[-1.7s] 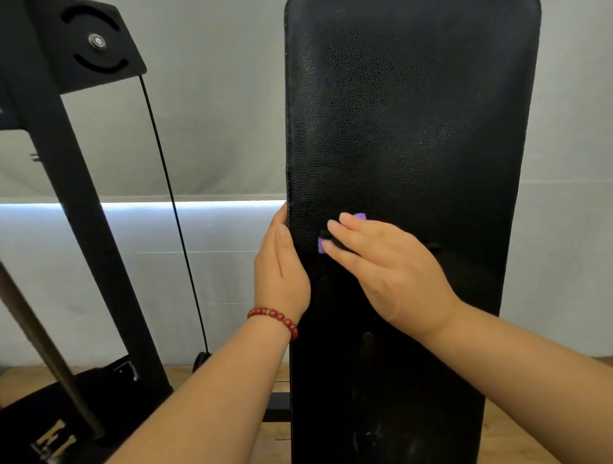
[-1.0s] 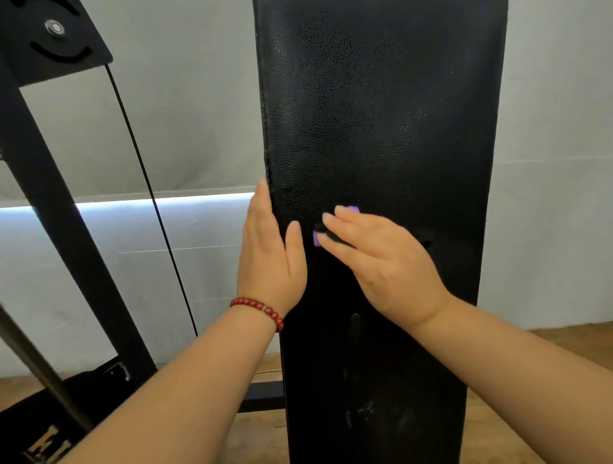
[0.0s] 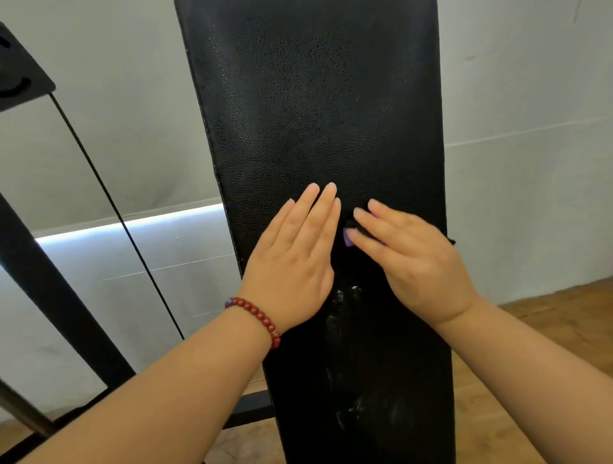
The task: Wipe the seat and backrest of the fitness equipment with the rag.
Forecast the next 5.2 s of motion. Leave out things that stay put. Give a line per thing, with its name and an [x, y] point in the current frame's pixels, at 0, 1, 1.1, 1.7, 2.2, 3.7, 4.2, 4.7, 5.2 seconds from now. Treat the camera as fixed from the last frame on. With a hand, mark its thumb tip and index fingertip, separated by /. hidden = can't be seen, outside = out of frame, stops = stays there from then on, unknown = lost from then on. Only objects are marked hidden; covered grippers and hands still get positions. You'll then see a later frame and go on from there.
purple and black rag: [350, 232] [391, 218] [397, 235] [404, 203] [387, 212] [394, 275] [405, 272] [395, 277] [356, 283]
left hand: [324, 246]/[330, 193] [365, 261]/[373, 204] [366, 263]/[374, 207] [367, 268]/[377, 212] [365, 264]/[364, 208] [369, 318]/[349, 252] [370, 322]/[351, 256] [370, 332]/[351, 259] [344, 349]/[319, 269]
right hand: [374, 236]/[355, 220] [413, 230]/[398, 212] [420, 247]/[403, 226] [430, 215]/[413, 193] [413, 226]/[397, 205] [419, 298]/[398, 275] [429, 293]/[410, 270] [422, 294]/[398, 271] [378, 293]/[354, 274]

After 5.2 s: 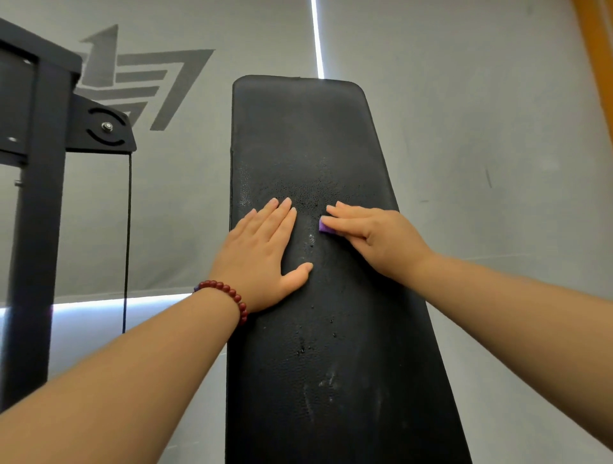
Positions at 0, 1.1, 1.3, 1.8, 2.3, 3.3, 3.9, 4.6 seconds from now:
purple and black rag: [324, 224] [289, 249] [288, 225] [267, 228] [250, 238] [265, 272] [324, 234] [348, 261]
left hand: [310, 263]/[293, 203] [274, 256]/[259, 208] [269, 252]/[254, 210] [250, 250]/[221, 215] [235, 254]/[223, 225] [235, 255]/[226, 225] [298, 277]/[293, 244] [353, 308]/[322, 231]
right hand: [341, 230]/[322, 218] [321, 263]/[296, 247] [318, 238]/[295, 222] [299, 242]/[277, 225] [285, 249]/[260, 240] [297, 277]/[271, 273] [356, 246]/[327, 233] [381, 279]/[352, 261]

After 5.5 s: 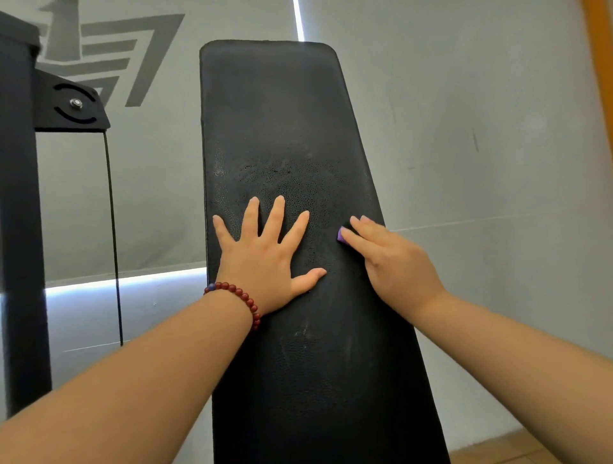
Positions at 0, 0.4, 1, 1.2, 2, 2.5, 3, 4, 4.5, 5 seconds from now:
purple and black rag: [342, 232] [349, 239] [352, 215] [348, 251] [357, 255] [360, 279] [356, 311] [307, 237] [282, 245] [239, 288]
left hand: [324, 267]/[304, 209] [317, 269]/[304, 237] [357, 307]/[325, 232] [357, 312]/[325, 232] [363, 340]/[327, 255] [365, 342]/[327, 256] [354, 352]/[324, 279] [281, 311]/[270, 259] [255, 301]/[215, 251] [213, 295]/[204, 263]
right hand: [372, 248]/[346, 231] [378, 257]/[353, 238] [378, 226]/[354, 210] [379, 270]/[353, 249] [385, 278]/[360, 256] [391, 303]/[365, 277] [389, 330]/[363, 304] [337, 254]/[313, 236] [310, 264]/[288, 245] [270, 293]/[248, 283]

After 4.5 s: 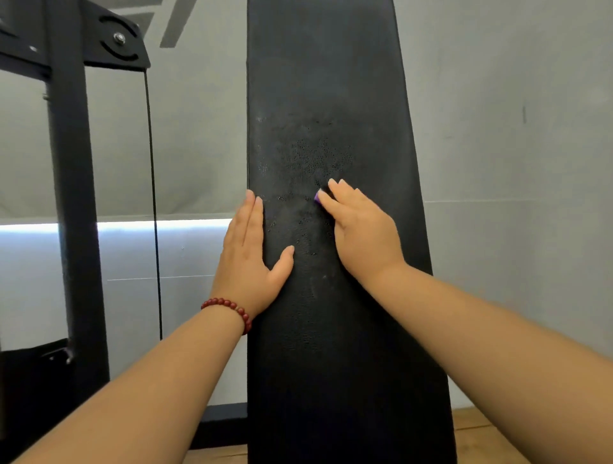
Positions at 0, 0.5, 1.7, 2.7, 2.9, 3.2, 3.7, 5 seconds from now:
purple and black rag: [318, 195] [276, 229] [251, 225] [269, 243] [257, 302] [252, 310] [260, 293] [330, 255]
left hand: [290, 243]/[257, 193] [252, 234]/[244, 204] [237, 235]/[246, 211] [252, 249]/[255, 217] [252, 250]/[254, 216] [252, 256]/[255, 216] [252, 269]/[250, 225] [308, 308]/[298, 260]
right hand: [343, 215]/[324, 195] [305, 237]/[284, 226] [275, 236]/[258, 226] [294, 252]/[275, 244] [283, 310]/[261, 302] [270, 313]/[258, 310] [283, 300]/[268, 294] [359, 274]/[339, 253]

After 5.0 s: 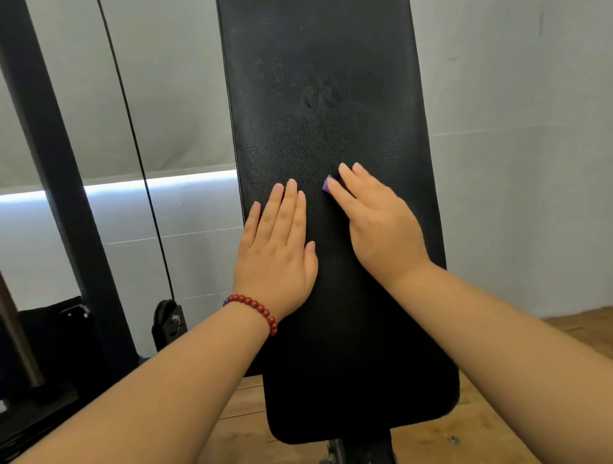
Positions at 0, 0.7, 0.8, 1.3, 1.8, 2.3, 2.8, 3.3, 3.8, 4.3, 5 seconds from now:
purple and black rag: [328, 184] [358, 211] [357, 183] [380, 193] [390, 209] [411, 252] [407, 264] [412, 307] [408, 318] [412, 325] [414, 345]
left hand: [308, 239]/[294, 192] [321, 245]/[319, 200] [321, 245]/[320, 201] [352, 238]/[346, 192] [354, 244]/[357, 205] [361, 253]/[368, 218] [370, 275]/[381, 238] [374, 294]/[391, 261] [379, 304]/[396, 278] [381, 310]/[398, 287] [380, 320]/[400, 295]
right hand: [358, 200]/[337, 182] [391, 220]/[367, 203] [386, 200]/[365, 179] [409, 214]/[388, 188] [420, 233]/[399, 204] [435, 276]/[418, 244] [431, 286]/[413, 255] [438, 327]/[419, 296] [430, 334]/[413, 309] [437, 343]/[417, 319] [442, 358]/[417, 337]

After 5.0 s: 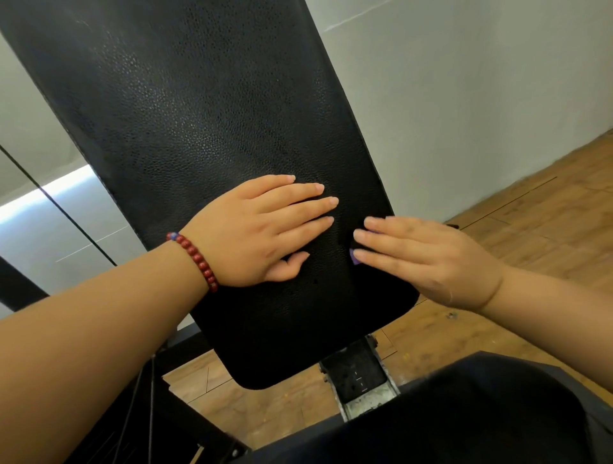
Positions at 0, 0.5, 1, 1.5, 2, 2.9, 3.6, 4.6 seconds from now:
purple and black rag: [355, 255] [345, 240] [340, 285] [309, 257] [277, 201] [297, 265] [338, 328] hidden
left hand: [308, 241]/[325, 206] [307, 235]/[323, 203] [301, 220]/[312, 188] [243, 231]/[245, 182] [241, 232]/[241, 181] [262, 266]/[245, 208] [260, 305]/[255, 259] [266, 339]/[257, 291]
right hand: [388, 257]/[357, 245] [374, 244]/[347, 233] [370, 282]/[337, 276] [341, 261]/[309, 246] [313, 206]/[283, 190] [329, 265]/[296, 252] [365, 324]/[331, 325] [318, 342]/[289, 338]

